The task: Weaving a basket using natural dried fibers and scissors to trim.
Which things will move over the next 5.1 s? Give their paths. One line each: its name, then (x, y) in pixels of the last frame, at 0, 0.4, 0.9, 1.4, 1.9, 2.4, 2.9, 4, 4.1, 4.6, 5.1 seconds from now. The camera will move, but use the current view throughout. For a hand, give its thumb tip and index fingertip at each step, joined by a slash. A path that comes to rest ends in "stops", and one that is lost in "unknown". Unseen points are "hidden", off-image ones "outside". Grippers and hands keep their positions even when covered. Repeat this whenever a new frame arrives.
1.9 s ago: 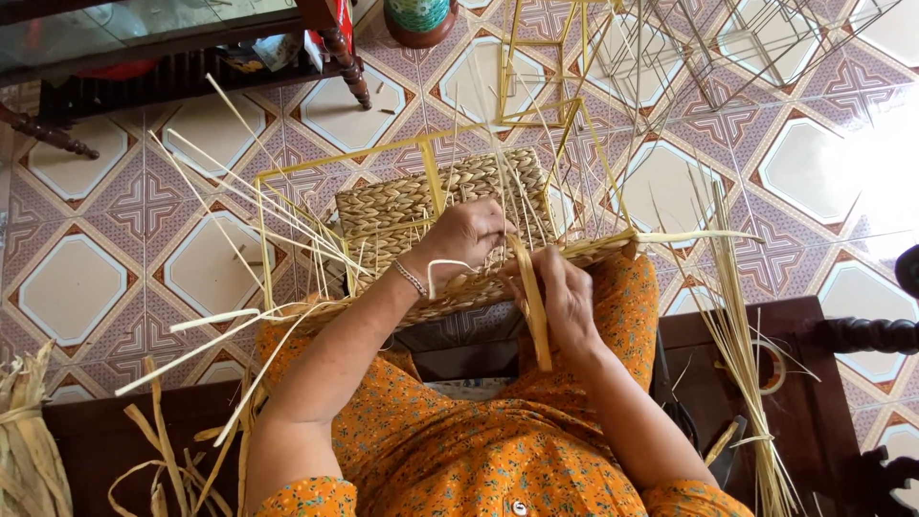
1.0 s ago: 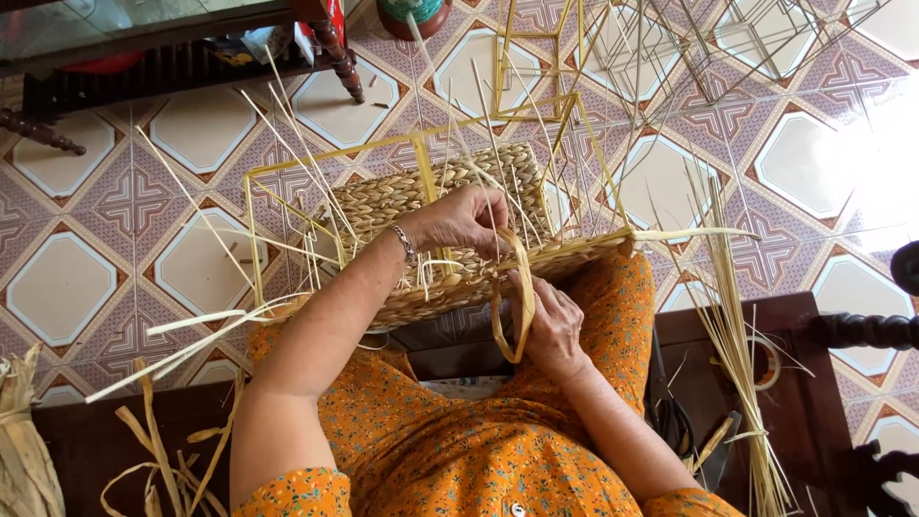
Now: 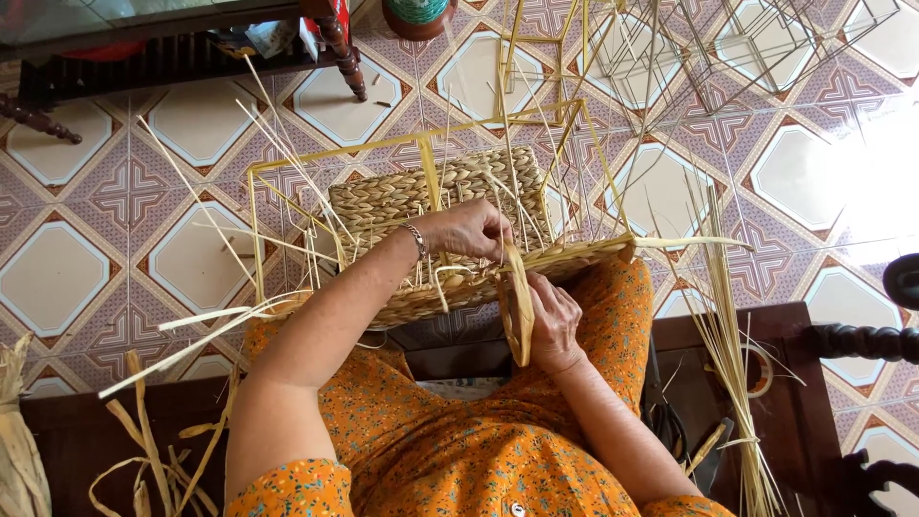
flat dried fiber weaving strip: (520, 307) (506, 305) (517, 291) (556, 340) (572, 353) (519, 289) (567, 284) (530, 295) (529, 299) (518, 286) (491, 296)
left hand: (509, 263)/(505, 254) (501, 259)/(510, 252) (493, 247)/(513, 249) (483, 270)/(510, 247) (498, 270)/(501, 248) (493, 276)/(499, 245) (499, 267)/(497, 259) (499, 255)/(508, 215) (501, 253)/(512, 220) (498, 224)/(510, 214) (525, 248)/(528, 238)
right hand: (508, 295)/(513, 275) (506, 278)/(519, 274) (532, 338)/(543, 330) (616, 446)/(625, 442) (619, 372)/(625, 347) (521, 300)/(526, 297) (618, 284)/(611, 284) (530, 291)/(537, 320) (524, 277)/(529, 310) (535, 277)/(538, 270) (538, 288)/(534, 261)

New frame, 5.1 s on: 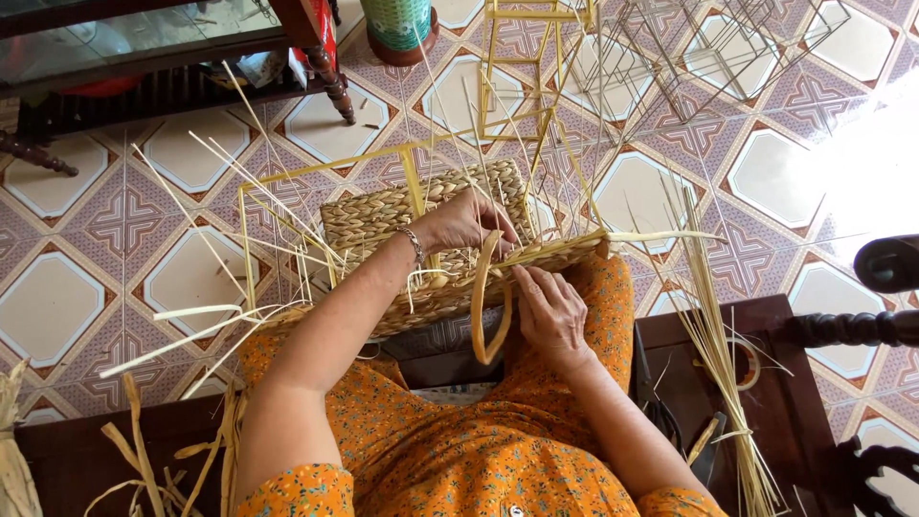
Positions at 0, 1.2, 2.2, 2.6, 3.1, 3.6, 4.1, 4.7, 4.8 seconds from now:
flat dried fiber weaving strip: (480, 299) (471, 298) (470, 299) (509, 266) (563, 317) (574, 335) (573, 321) (533, 279) (535, 287)
left hand: (510, 250)/(514, 241) (497, 261)/(511, 246) (475, 268)/(513, 235) (488, 247)/(496, 249) (485, 249)/(506, 245) (503, 282)/(514, 247) (509, 250)/(506, 249) (500, 250)/(498, 251) (497, 249)/(492, 252)
right hand: (525, 288)/(518, 261) (504, 272)/(512, 270) (542, 292)/(546, 277) (523, 291)/(540, 291) (615, 385)/(628, 393) (638, 419)/(651, 430) (634, 366)/(663, 324) (549, 292)/(564, 302) (556, 310)/(561, 310)

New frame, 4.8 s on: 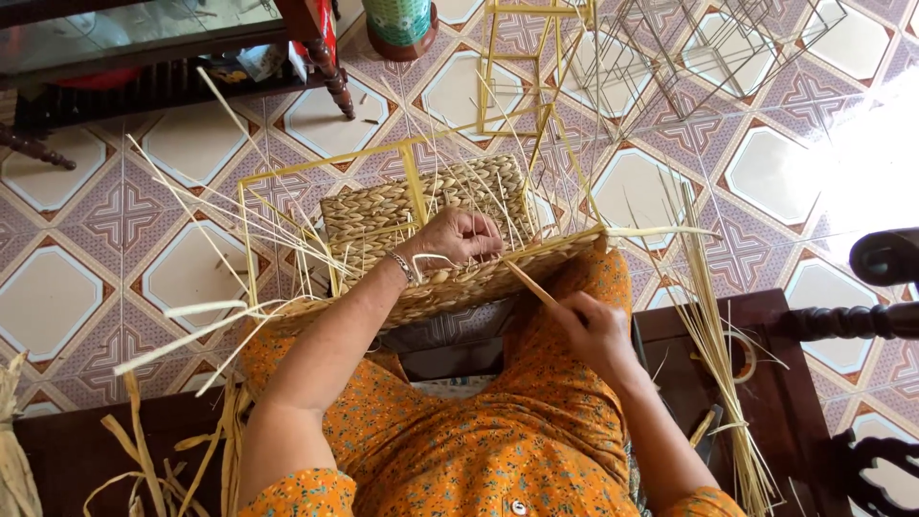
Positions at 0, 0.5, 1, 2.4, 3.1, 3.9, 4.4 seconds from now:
flat dried fiber weaving strip: (534, 286) (606, 306) (558, 330) (485, 294) (489, 296) (562, 313) (581, 320)
left hand: (498, 247)/(493, 250) (471, 230)/(498, 214) (505, 252)/(517, 227) (511, 255)/(513, 242) (510, 259)/(511, 246) (505, 254)/(522, 242) (490, 248)/(511, 238)
right hand: (556, 308)/(560, 309) (721, 386)/(707, 349) (608, 317)/(602, 347) (519, 286)/(518, 264) (517, 274)/(525, 264) (620, 394)/(629, 396) (647, 369)/(649, 335)

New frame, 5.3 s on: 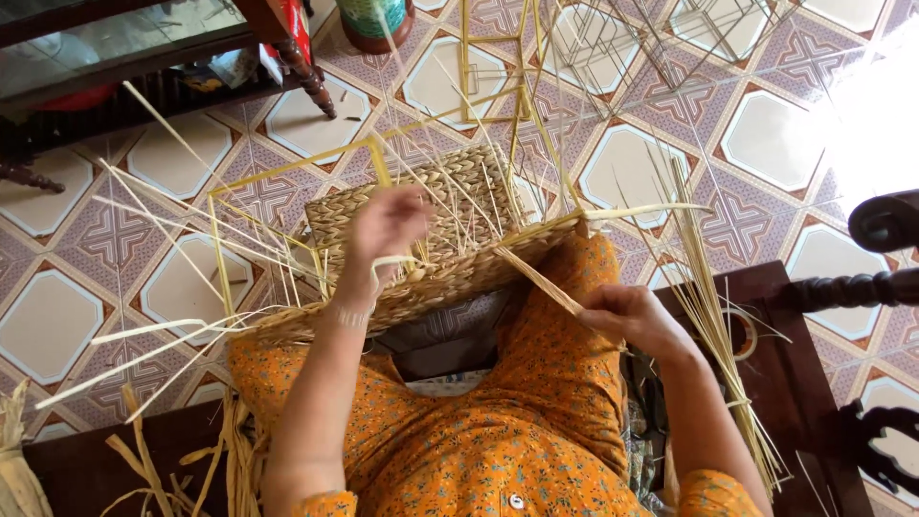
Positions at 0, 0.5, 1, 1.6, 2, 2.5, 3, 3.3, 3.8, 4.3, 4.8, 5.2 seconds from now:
flat dried fiber weaving strip: (546, 284) (538, 292) (529, 292) (527, 292) (525, 291) (524, 291) (508, 301) (463, 289) (481, 327) (540, 319) (634, 292) (533, 297)
thin split-off fiber strip: hidden hidden hidden hidden hidden hidden (595, 305) (574, 280) (608, 261) stops
left hand: (426, 223)/(425, 200) (557, 347)/(561, 338) (555, 342)/(556, 342) (544, 340)/(548, 341) (548, 339)/(548, 337) (544, 345)/(542, 346) (499, 342)/(502, 344) (427, 322)/(431, 330) (471, 391)/(480, 403) (513, 398)/(520, 387) (418, 235)/(419, 231) (471, 222)/(469, 217)
right hand: (584, 316)/(582, 315) (587, 337)/(584, 328) (573, 344)/(574, 337) (573, 330)/(568, 335) (568, 328)/(564, 331) (556, 340)/(556, 338) (590, 292)/(582, 304) (610, 275)/(605, 285) (588, 307)/(600, 281) (569, 375)/(570, 365) (759, 317)/(736, 318) (548, 293)/(546, 296)

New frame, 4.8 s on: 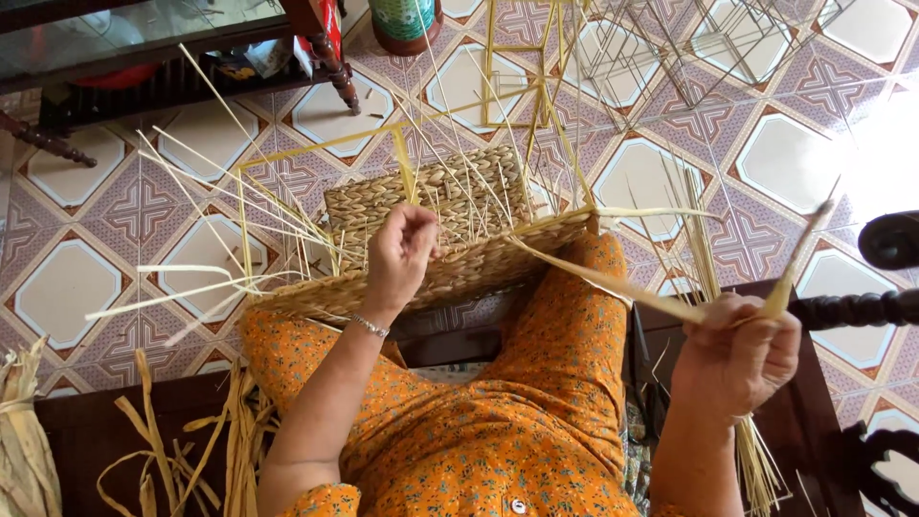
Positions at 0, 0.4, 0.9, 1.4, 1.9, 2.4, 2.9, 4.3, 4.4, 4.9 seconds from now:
flat dried fiber weaving strip: (646, 297) (545, 296) (529, 278) (517, 282) (513, 286) (515, 289) (521, 278) (579, 263) (577, 260) (548, 262)
left hand: (436, 226)/(438, 222) (489, 218)/(487, 213) (477, 228)/(501, 212) (494, 235)/(502, 231) (527, 240)/(529, 231) (529, 252)/(527, 243) (531, 244)/(534, 234) (521, 253)/(525, 245) (524, 251)/(523, 245) (527, 233)/(524, 235)
right hand: (770, 330)/(747, 330) (559, 293)/(557, 297) (547, 268)/(545, 274) (523, 258)/(515, 253) (540, 269)/(543, 247) (541, 271)/(539, 250) (530, 251)/(542, 249) (675, 304)/(698, 279) (620, 280)/(631, 270) (569, 273)/(587, 278)

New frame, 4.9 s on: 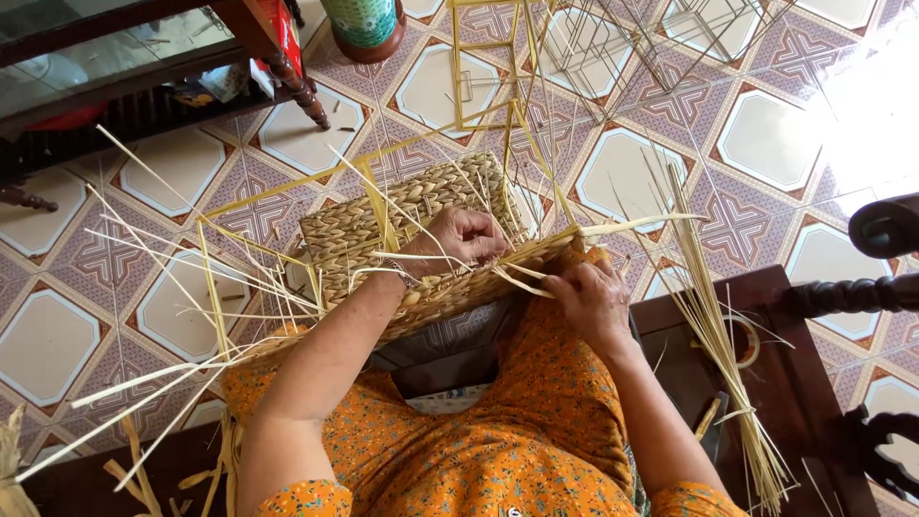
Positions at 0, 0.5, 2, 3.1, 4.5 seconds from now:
flat dried fiber weaving strip: (528, 273) (563, 309) (513, 280) (497, 295) (608, 305)
left hand: (502, 248)/(500, 250) (487, 235)/(492, 242) (489, 227)/(489, 227) (502, 254)/(510, 242) (500, 272)/(502, 257)
right hand: (550, 281)/(569, 284) (618, 346)/(615, 335) (522, 266)/(521, 256) (504, 266)/(512, 260) (655, 311)/(680, 282)

